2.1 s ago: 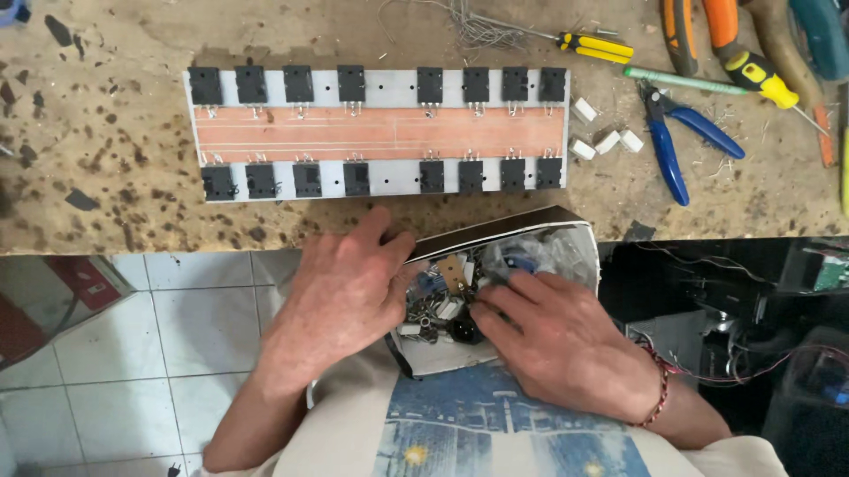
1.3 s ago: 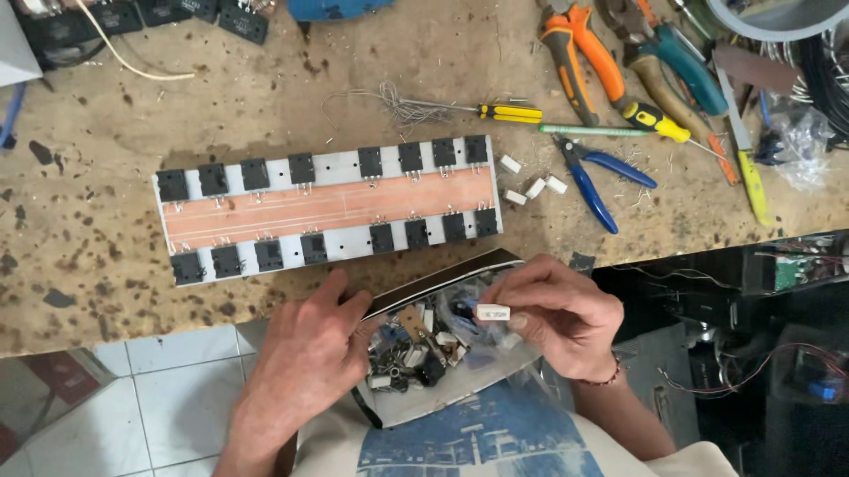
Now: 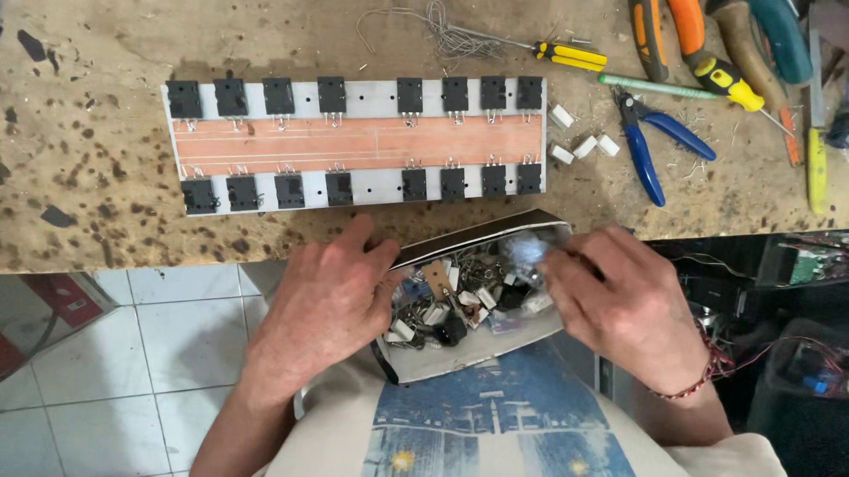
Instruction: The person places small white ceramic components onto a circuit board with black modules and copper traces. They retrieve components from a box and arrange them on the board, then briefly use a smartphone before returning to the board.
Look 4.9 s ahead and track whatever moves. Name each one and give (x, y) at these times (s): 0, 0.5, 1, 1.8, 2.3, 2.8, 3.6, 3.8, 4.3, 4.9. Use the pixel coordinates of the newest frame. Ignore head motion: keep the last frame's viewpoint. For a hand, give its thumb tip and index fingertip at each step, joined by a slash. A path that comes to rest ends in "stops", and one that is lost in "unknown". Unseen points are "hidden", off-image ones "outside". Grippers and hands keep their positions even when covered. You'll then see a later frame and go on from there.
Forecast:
white ceramic resistor: hidden hidden hidden (630, 179) (587, 168) stops
white ceramic resistor: hidden hidden hidden hidden hidden hidden (552, 255) (555, 255) (598, 134) (598, 134)
right hand: (545, 266)/(551, 267) (491, 298)/(484, 290) (485, 300)/(493, 291) (626, 196)/(650, 168) (626, 219)/(618, 211) (501, 313)/(474, 301) (563, 277)/(559, 246) (565, 274)/(567, 244) (642, 179)/(644, 172) (514, 324)/(502, 317)

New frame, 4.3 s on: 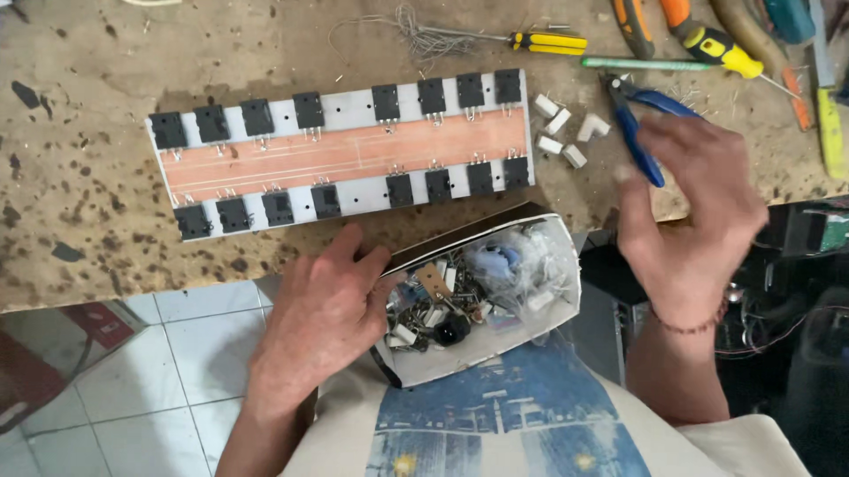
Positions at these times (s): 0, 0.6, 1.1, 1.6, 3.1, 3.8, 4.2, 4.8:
right hand: (621, 168)/(623, 160) (513, 321)/(501, 315) (480, 294)/(456, 278) (476, 286)/(463, 282) (426, 299)/(425, 289) (409, 346)/(409, 340) (432, 329)/(414, 311) (476, 294)/(456, 284)

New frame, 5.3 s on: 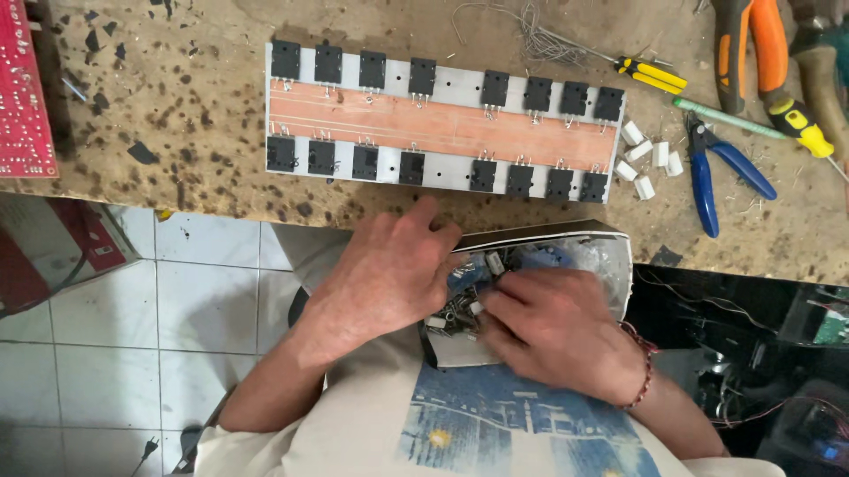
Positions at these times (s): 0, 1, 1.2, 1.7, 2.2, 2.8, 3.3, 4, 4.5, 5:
white ceramic resistor: hidden (532, 289) (543, 283) (660, 178) stops
white ceramic resistor: hidden hidden hidden hidden hidden (577, 276) (601, 267) (690, 182) (683, 177) (683, 177)
right hand: (487, 308)/(493, 309) (531, 305)/(549, 291) (543, 292)/(560, 284) (684, 189)/(705, 185) (488, 304)/(501, 302) (612, 271)/(593, 248) (641, 266)/(626, 249) (730, 184)/(730, 161) (446, 320)/(452, 317) (452, 304)/(460, 301)

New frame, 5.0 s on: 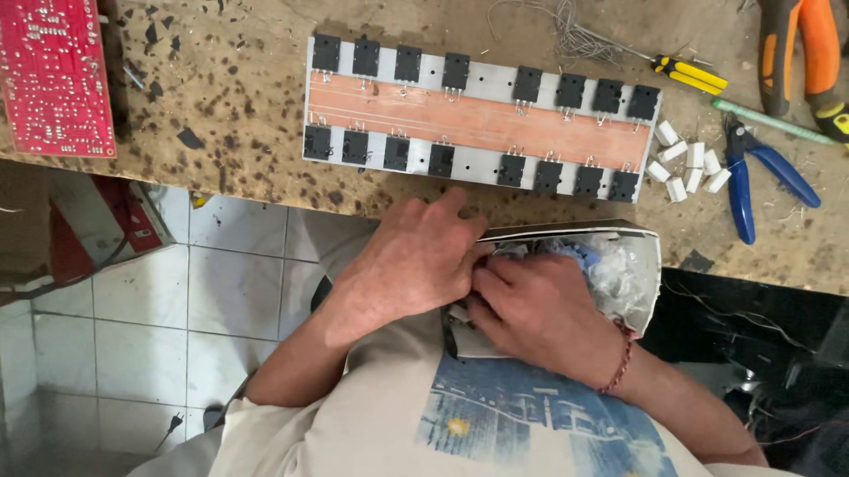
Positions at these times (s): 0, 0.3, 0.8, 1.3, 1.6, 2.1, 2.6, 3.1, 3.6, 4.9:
cardboard box of parts: (552, 289) (553, 289) (549, 292) (539, 296) (539, 296) (534, 297) (537, 295) (540, 290) stops
clear plastic bag with blue parts: (597, 268) (597, 268) (597, 268) (597, 268) (597, 268) (597, 268) (597, 268) (597, 268) (530, 267) (505, 282)
white ceramic resistor: hidden hidden (510, 301) (619, 265) (626, 262) (659, 239) (724, 178) (708, 179) stops
right hand: (476, 296)/(483, 293) (471, 321)/(482, 320) (516, 302)/(495, 285) (633, 271)/(624, 246) (638, 266)/(627, 242) (684, 247)/(672, 234) (732, 177)/(748, 167) (635, 289)/(649, 256) (530, 295)/(535, 302) (607, 287)/(600, 303)

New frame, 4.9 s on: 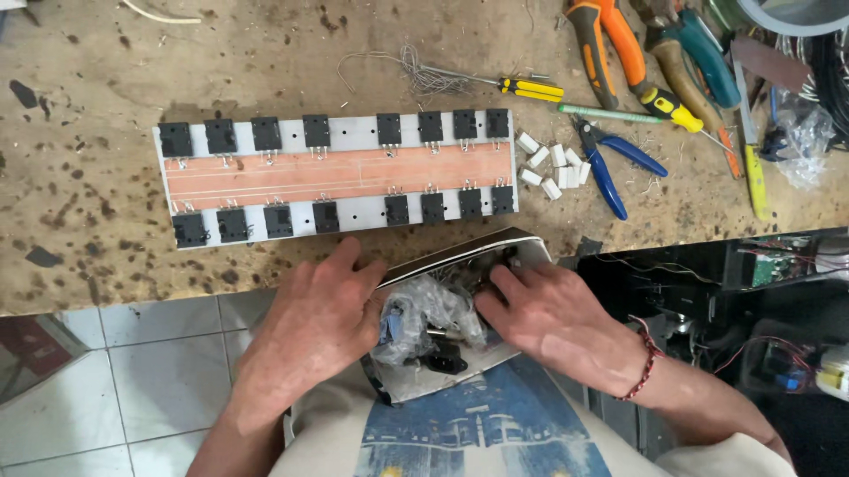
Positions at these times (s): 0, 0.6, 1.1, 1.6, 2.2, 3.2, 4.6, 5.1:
white ceramic resistor: hidden (506, 287) (552, 255) (574, 237) (591, 152) stops
white ceramic resistor: hidden hidden hidden hidden hidden (527, 276) (506, 277) (533, 287)
left hand: (383, 292)/(376, 276) (383, 289)/(373, 281) (381, 293)/(376, 276) (378, 290)/(369, 284) (377, 292)/(369, 283) (379, 291)/(372, 282) (378, 292)/(364, 291) (381, 290)/(371, 283)
right hand: (515, 294)/(511, 312) (522, 296)/(507, 268) (565, 265)/(553, 235) (588, 238)/(590, 214) (532, 257)/(542, 264) (549, 277)/(552, 268) (505, 280)/(540, 281) (552, 295)/(553, 286)

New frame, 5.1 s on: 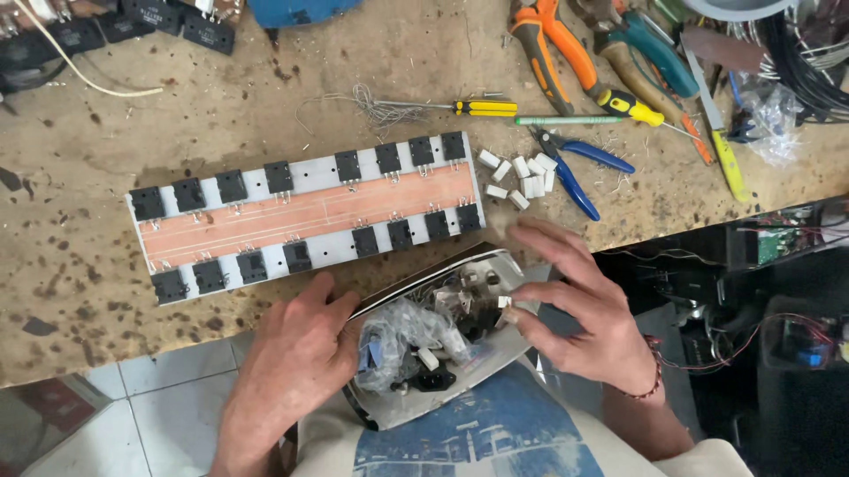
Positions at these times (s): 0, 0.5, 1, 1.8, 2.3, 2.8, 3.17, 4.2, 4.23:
white ceramic resistor: (504, 302) (484, 319) (498, 292) (503, 282) (397, 300) stops
left hand: (358, 322)/(350, 315) (357, 322)/(349, 319) (357, 322)/(347, 320) (355, 322)/(349, 315) (352, 322)/(342, 319) (351, 322)/(341, 323) (356, 320)/(343, 317) (341, 322)/(343, 323) (338, 323)/(344, 323)
right hand: (509, 313)/(511, 304) (476, 334)/(484, 314) (507, 309)/(496, 279) (521, 302)/(502, 260) (545, 279)/(518, 270) (452, 343)/(439, 324) (449, 301)/(437, 290) (437, 350)/(422, 333) (432, 363)/(416, 348)

